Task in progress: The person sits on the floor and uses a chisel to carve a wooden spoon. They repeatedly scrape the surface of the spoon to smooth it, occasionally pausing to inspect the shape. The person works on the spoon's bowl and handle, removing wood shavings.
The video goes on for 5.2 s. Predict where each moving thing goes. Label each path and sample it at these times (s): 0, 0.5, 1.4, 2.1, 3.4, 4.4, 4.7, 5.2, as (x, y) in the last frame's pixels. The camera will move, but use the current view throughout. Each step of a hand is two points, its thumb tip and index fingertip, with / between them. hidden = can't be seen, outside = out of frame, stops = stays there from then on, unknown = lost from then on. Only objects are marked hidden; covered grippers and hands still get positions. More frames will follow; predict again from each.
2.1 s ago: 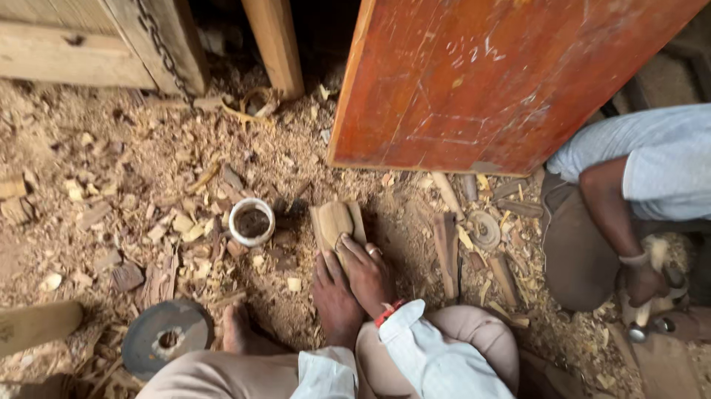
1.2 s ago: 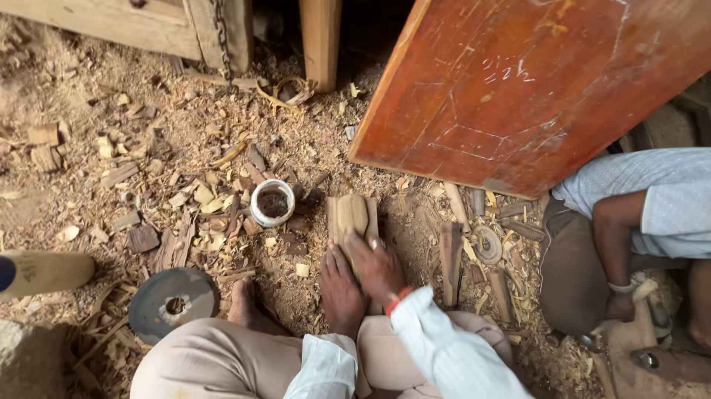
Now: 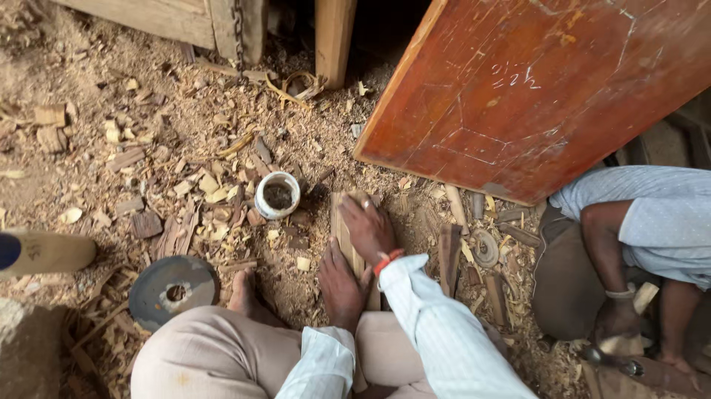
wooden spoon: (354, 253) (354, 251) (355, 237) (363, 232) (351, 233) (359, 222) (359, 213) (359, 224)
small folded sandpaper piece: (345, 199) (350, 191) (362, 259) (359, 225) (350, 246) (352, 243) (349, 228) (346, 234)
left hand: (371, 267)/(331, 238) (372, 267)/(333, 240) (361, 271)/(365, 255) (361, 233)/(357, 230) (349, 261)/(347, 255) (355, 267)/(351, 259) (354, 245)/(353, 237) (341, 246)/(341, 242)
right hand: (359, 225)/(346, 213) (360, 218)/(348, 208) (368, 271)/(360, 267) (359, 241)/(356, 237) (363, 254)/(355, 241) (368, 252)/(350, 236) (364, 243)/(357, 238) (354, 239)/(348, 230)

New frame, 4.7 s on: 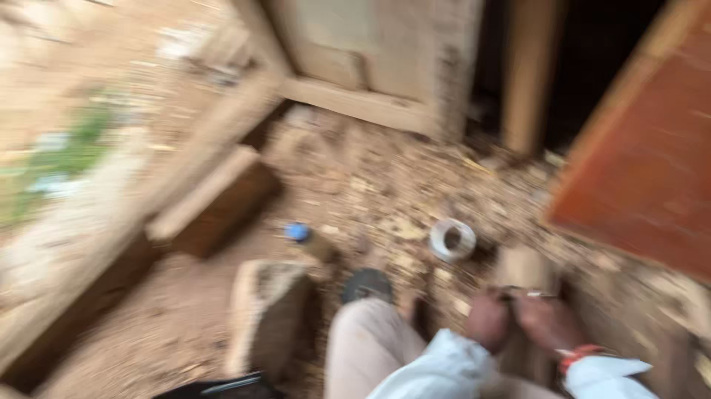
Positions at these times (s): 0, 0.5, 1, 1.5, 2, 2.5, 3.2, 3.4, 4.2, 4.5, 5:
wooden spoon: (524, 277) (520, 285) (505, 297) (509, 294) (511, 294) (514, 293) (515, 294) (507, 298) (520, 298) (516, 298) (522, 290)
small folded sandpaper piece: (512, 292) (504, 289) (499, 282) (501, 278) (514, 295) (516, 288) (510, 280) (511, 246) (517, 291) (520, 251) (533, 244)
left hand: (513, 308)/(514, 300) (497, 299)/(498, 296) (497, 285)/(491, 286) (494, 282)/(491, 279) (506, 293)/(513, 291) (511, 286)/(504, 281) (510, 282)/(503, 283) (505, 248)/(503, 246) (509, 304)/(509, 304) (519, 256)/(510, 258) (530, 249)/(523, 248)
right hand: (529, 314)/(522, 307) (511, 296)/(507, 287) (510, 294)/(513, 301) (510, 288)/(509, 289) (527, 301)/(522, 294) (529, 296)/(522, 285) (520, 284)/(513, 272) (522, 271)/(514, 260) (524, 283)/(523, 279) (531, 274)/(526, 268) (543, 270)/(533, 258)

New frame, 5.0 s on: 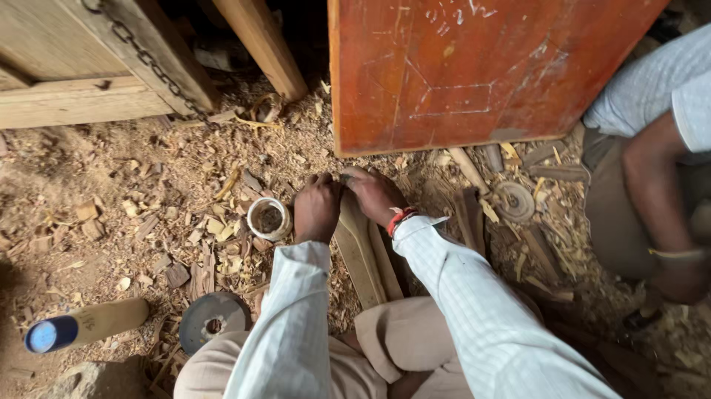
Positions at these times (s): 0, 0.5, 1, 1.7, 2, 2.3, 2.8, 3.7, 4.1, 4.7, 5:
wooden spoon: (354, 227) (354, 232) (355, 231) (351, 229) (350, 224) (349, 224) (351, 229) (350, 225) (352, 225) (351, 233) (352, 212)
small folded sandpaper piece: (343, 178) (348, 182) (353, 184) (378, 212) (358, 222) (356, 213) (365, 209) (353, 178) (350, 177) (333, 191) (347, 221)
left hand: (341, 187)/(337, 189) (342, 183)/(340, 183) (344, 191)/(340, 193) (379, 269)/(346, 236) (365, 271)/(344, 235) (365, 265)/(345, 235) (359, 270)/(343, 237) (353, 270)/(343, 235) (356, 271)/(345, 236) (358, 267)/(347, 236) (360, 264)/(349, 240)
right hand: (363, 196)/(351, 190) (368, 204)/(356, 197) (372, 207)/(357, 195) (389, 203)/(381, 202) (359, 234)/(359, 224) (357, 219)/(351, 209) (364, 207)/(355, 203) (355, 190)/(347, 185) (356, 199)/(348, 194) (350, 214)/(339, 210) (342, 231)/(334, 222)

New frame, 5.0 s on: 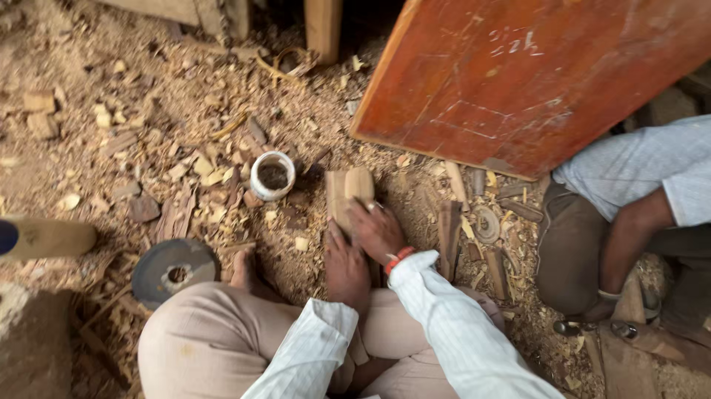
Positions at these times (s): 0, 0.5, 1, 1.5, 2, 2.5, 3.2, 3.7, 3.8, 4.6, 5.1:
wooden spoon: (359, 197) (362, 209) (368, 213) (370, 214) (364, 245) (470, 355) (388, 233) (369, 223) (367, 222) (366, 203) (365, 201)
small folded sandpaper piece: (354, 204) (407, 223) (385, 235) (390, 242) (387, 286) (437, 313) (518, 356) (500, 365) (501, 369) (385, 215) (378, 198)
left hand: (354, 249)/(349, 223) (374, 257)/(353, 217) (383, 257)/(362, 223) (378, 258)/(362, 219) (370, 220)/(360, 175) (452, 253)/(436, 219) (402, 276)/(371, 260) (387, 268)/(364, 265) (387, 265)/(363, 262) (365, 224)/(352, 203) (366, 224)/(359, 203)
right hand: (348, 212)/(341, 201) (409, 210)/(401, 199) (389, 235)/(386, 228) (389, 236)/(390, 238) (387, 296)/(387, 284) (528, 373)/(520, 363) (516, 362)/(509, 353) (506, 380)/(497, 359) (509, 380)/(499, 359) (386, 218)/(384, 212) (382, 192)/(379, 187)

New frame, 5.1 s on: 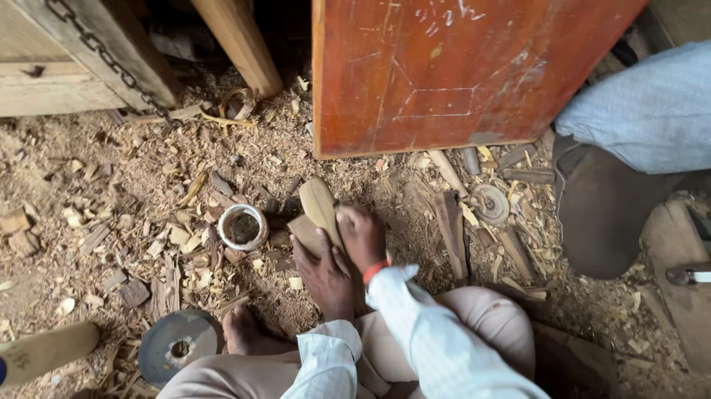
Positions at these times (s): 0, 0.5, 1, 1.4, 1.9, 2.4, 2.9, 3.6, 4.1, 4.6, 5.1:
wooden spoon: (325, 222) (324, 215) (323, 216) (323, 217) (326, 214) (327, 217) (328, 223) (331, 203) (331, 209) (333, 211) (330, 205)
small folded sandpaper piece: (340, 214) (337, 213) (336, 202) (337, 200) (333, 181) (333, 180) (312, 184) (322, 208) (339, 200) (339, 196) (336, 192)
left hand: (333, 245)/(320, 226) (334, 246)/(321, 228) (333, 245)/(319, 227) (332, 247)/(319, 228) (336, 247)/(323, 228) (337, 245)/(324, 226) (348, 241)/(313, 229) stops
right hand: (341, 207)/(338, 202) (340, 211)/(336, 203) (335, 206)/(332, 201) (335, 207)/(334, 199) (333, 197)/(330, 195) (331, 189)/(328, 184) (326, 205)/(320, 194) (329, 213)/(318, 203) (345, 206)/(329, 199) (341, 196)/(329, 185) (343, 198)/(329, 191)

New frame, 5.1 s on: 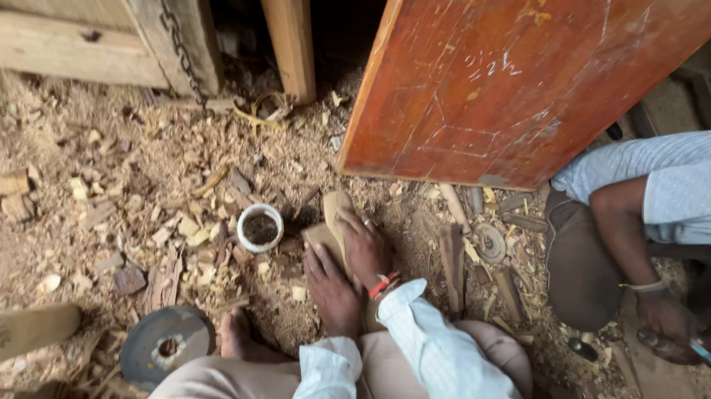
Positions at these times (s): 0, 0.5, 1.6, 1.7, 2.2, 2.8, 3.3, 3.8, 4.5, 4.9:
wooden spoon: (340, 226) (340, 232) (336, 230) (334, 234) (334, 234) (338, 236) (342, 240) (345, 224) (348, 250) (344, 240)
small folded sandpaper piece: (342, 215) (345, 218) (342, 223) (340, 203) (341, 198) (316, 194) (321, 200) (338, 220) (329, 205) (327, 196)
left hand: (355, 268)/(316, 247) (351, 272)/(317, 250) (349, 268)/(334, 246) (353, 269)/(333, 248) (352, 270)/(333, 249) (356, 267)/(334, 246) (360, 268)/(338, 246) (362, 270)/(341, 248) (362, 267)/(339, 245) (360, 265)/(339, 243)
right hand: (348, 222)/(335, 213) (350, 223)/(339, 211) (340, 224)/(337, 211) (346, 211)/(334, 199) (345, 210)/(336, 200) (320, 212)/(317, 214) (333, 208)/(329, 208) (353, 237)/(341, 225) (330, 216)/(328, 206) (339, 210)/(334, 207)

